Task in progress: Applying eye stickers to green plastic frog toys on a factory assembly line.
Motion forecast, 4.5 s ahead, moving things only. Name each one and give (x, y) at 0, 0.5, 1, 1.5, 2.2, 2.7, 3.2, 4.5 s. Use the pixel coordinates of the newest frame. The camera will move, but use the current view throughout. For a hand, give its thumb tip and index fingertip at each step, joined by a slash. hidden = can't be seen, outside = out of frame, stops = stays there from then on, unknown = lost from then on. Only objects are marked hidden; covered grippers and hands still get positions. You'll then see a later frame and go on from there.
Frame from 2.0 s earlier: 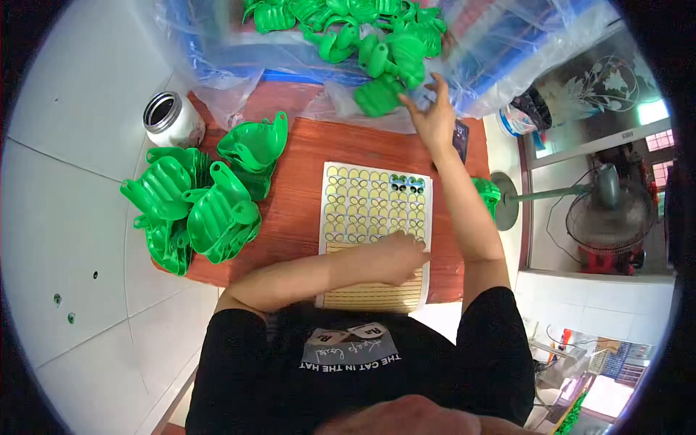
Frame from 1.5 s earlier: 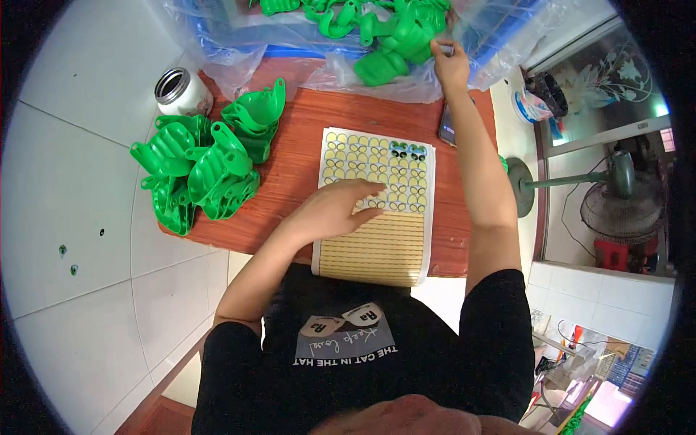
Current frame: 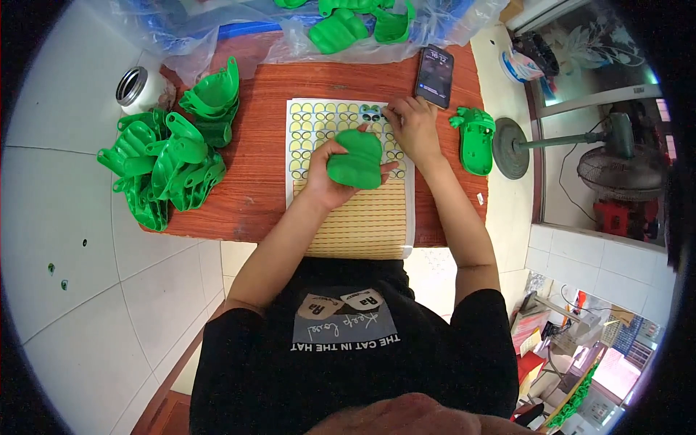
thin metal tweezers: hidden hidden (399, 171) (401, 184) hidden hidden hidden (395, 153)
small black oval sticker: (376, 117) (373, 116) (383, 178) (377, 183) (363, 180) (363, 180) (364, 181) (373, 179)
right hand: (390, 112)/(395, 111) (382, 118)/(392, 117) (388, 177)/(401, 175) (384, 184)/(398, 179) (378, 116)/(382, 113) (378, 113)/(384, 113) (376, 117)/(381, 114) (370, 147)/(387, 143)

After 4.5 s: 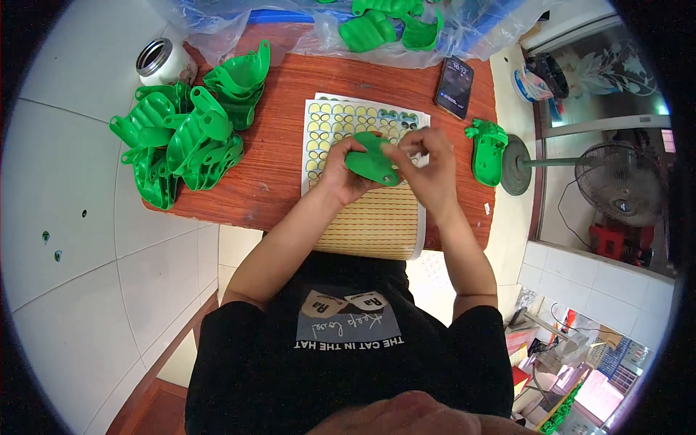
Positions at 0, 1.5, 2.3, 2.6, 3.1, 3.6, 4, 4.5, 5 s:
green plastic toy head: (372, 160) (355, 166) (377, 154) (376, 154) (376, 154) (376, 155) (375, 156) (381, 163) (373, 156)
black smartphone: (454, 87) (466, 79) (471, 83) stops
thin metal tweezers: (413, 154) hidden hidden hidden hidden hidden (425, 129) (415, 156) hidden
small black oval sticker: (388, 178) (369, 188) (388, 172) (386, 171) (386, 171) (385, 175) (384, 176) (391, 188) (384, 176)
small black oval sticker: hidden (343, 180) (366, 159) (364, 158) (364, 159) (364, 160) (361, 161) (369, 173) (363, 163)
blue-green eye sticker: hidden (388, 115) (388, 115) (388, 115) (388, 115) (390, 118) (407, 125) (396, 155) (387, 148)
left hand: (364, 144)/(382, 135) (348, 152)/(371, 139) (374, 139)/(398, 133) (372, 139)/(397, 132) (373, 138)/(397, 133) (373, 140)/(396, 134) (370, 140)/(396, 135) (374, 145)/(402, 137) (369, 141)/(390, 134)
right hand: (390, 146)/(407, 144) (447, 92)/(464, 80) (401, 113)/(406, 110) (398, 111)/(404, 109) (397, 109)/(404, 108) (398, 114)/(404, 112) (407, 133)/(421, 134) (405, 158)/(418, 156) (397, 114)/(402, 111)

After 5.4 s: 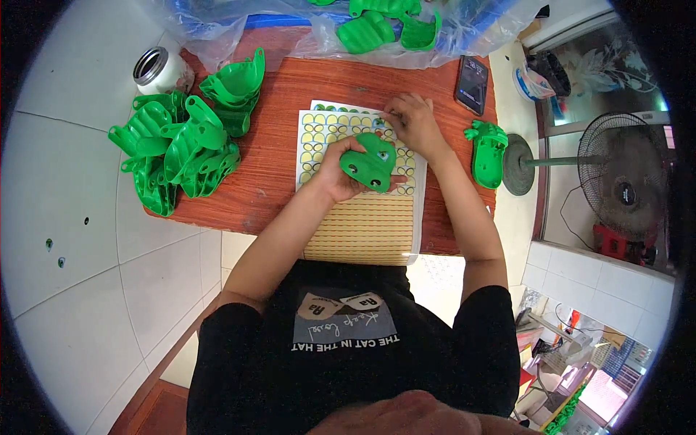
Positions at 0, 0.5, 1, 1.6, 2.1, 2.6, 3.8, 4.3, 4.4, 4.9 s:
green plastic toy head: (369, 162) (370, 161) (368, 160) (369, 160) (365, 160) (348, 151) (369, 192) (114, 139) (108, 115) (135, 140)
yellow sticker sheet: (356, 188) (356, 188) (356, 188) (356, 188) (350, 185) (339, 192) (339, 192) (345, 189) stops
thin metal tweezers: hidden hidden hidden (389, 116) (398, 123) (410, 134) (415, 142) hidden hidden hidden
small black oval sticker: (376, 183) (378, 181) (375, 180) (375, 181) (370, 187) (356, 175) hidden hidden hidden hidden
small black oval sticker: (352, 170) (355, 167) (352, 166) (352, 167) (348, 172) (330, 161) hidden hidden hidden hidden
blue-green eye sticker: (383, 156) (385, 155) (382, 154) (384, 154) (380, 154) (364, 144) hidden hidden hidden hidden
blue-green eye sticker: (378, 123) (378, 123) (378, 123) (379, 123) (382, 130) (384, 143) hidden hidden hidden hidden
left hand: (364, 145)/(386, 135) (365, 144)/(390, 139) (363, 143)/(389, 137) (364, 144)/(390, 138) (358, 139)/(384, 135) (334, 128)/(368, 124) (358, 158)/(389, 160) (149, 140)/(117, 116) (142, 113)/(119, 96) (123, 122)/(119, 106)
right hand: (388, 117)/(392, 113) (388, 117)/(394, 114) (387, 118)/(392, 115) (385, 122)/(390, 116) (390, 125)/(389, 119) (393, 143)/(411, 139) (397, 160)/(421, 141) (415, 150)/(435, 134) (418, 147)/(437, 133) (419, 138)/(438, 128)

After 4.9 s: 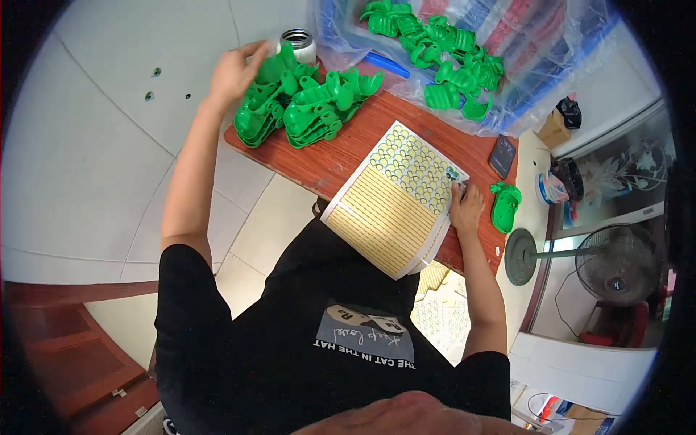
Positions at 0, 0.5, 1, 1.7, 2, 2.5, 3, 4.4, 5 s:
clear plastic cup: hidden hidden (252, 95) (252, 95) (253, 90) (218, 122) (257, 264) (198, 239) (228, 110)
left hand: (271, 54)/(264, 45) (237, 102)/(236, 98) (251, 109)/(248, 99) (273, 96)/(257, 68) (266, 101)/(248, 72) (236, 135)/(197, 108) (286, 305)/(272, 198) (255, 280)/(226, 190) (248, 114)/(228, 102)

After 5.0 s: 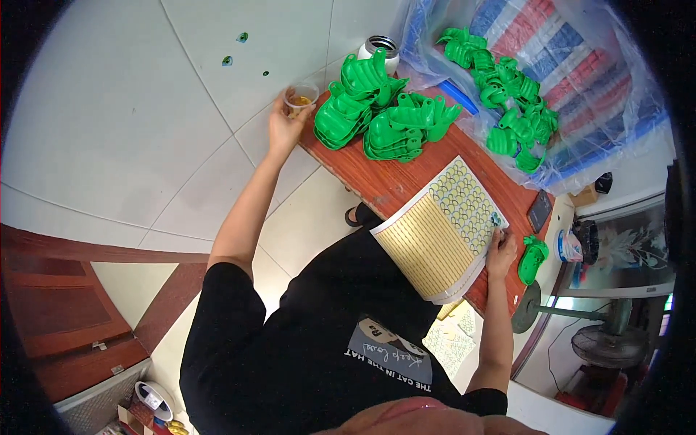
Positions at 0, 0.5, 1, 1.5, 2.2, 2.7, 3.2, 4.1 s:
green plastic toy head: (530, 160) (530, 160) (530, 160) (530, 160) (529, 159) (522, 189) (467, 296) (425, 271)
yellow sticker sheet: (444, 226) (444, 226) (444, 226) (445, 237) (442, 239) (438, 239) (426, 247) (431, 254)
clear plastic cup: (300, 98) (318, 94) (321, 88) hidden hidden hidden hidden hidden
thin metal tweezers: hidden hidden hidden hidden hidden (529, 213) (456, 330) hidden
left hand: (315, 107)/(296, 89) (322, 106)/(312, 92) (313, 190)/(317, 180) (387, 250)/(388, 253) (382, 255)/(379, 259) (378, 257)/(382, 257) (364, 259)/(365, 257) (422, 259)/(436, 222)
right hand: (498, 232)/(505, 233) (496, 237)/(503, 238) (517, 241)/(517, 239) (454, 308)/(453, 304) (523, 185)/(525, 174) (521, 209)/(521, 205) (458, 316)/(449, 319) (407, 286)/(393, 284)

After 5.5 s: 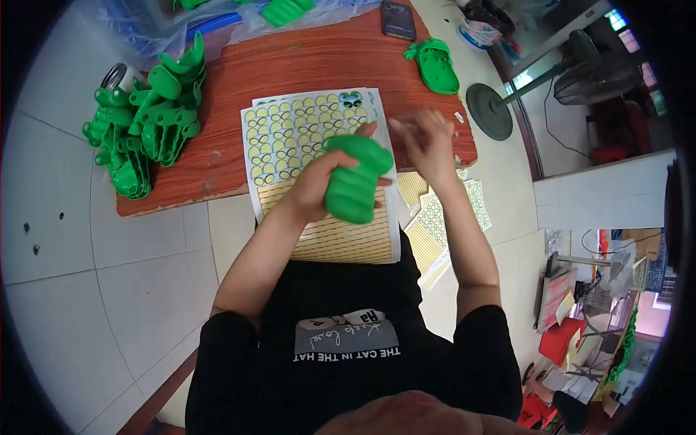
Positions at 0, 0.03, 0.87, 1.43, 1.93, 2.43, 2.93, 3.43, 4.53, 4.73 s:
green plastic toy head: (356, 177) (356, 171) (343, 154) (342, 151) (339, 148) (343, 150) (336, 147) (329, 147) stops
thin metal tweezers: hidden hidden hidden hidden (388, 146) (392, 165) hidden hidden (369, 97) (369, 97)
small black oval sticker: (358, 103) (358, 103) (358, 103) (356, 101) (361, 131) (367, 176) (354, 175) (346, 177) stops
left hand: (356, 161)/(377, 133) (356, 155)/(376, 130) (338, 136)/(358, 115) (338, 134)/(361, 113) (329, 135)/(361, 115) (333, 135)/(363, 114) (329, 131)/(360, 117) (322, 132)/(353, 118) (324, 134)/(349, 115) (325, 134)/(347, 113)
right hand: (402, 126)/(406, 126) (395, 121)/(399, 119) (372, 99)/(377, 97) (365, 103)/(378, 98) (390, 140)/(406, 135) (377, 174)/(393, 168) (372, 104)/(380, 100) (362, 104)/(367, 98) stops

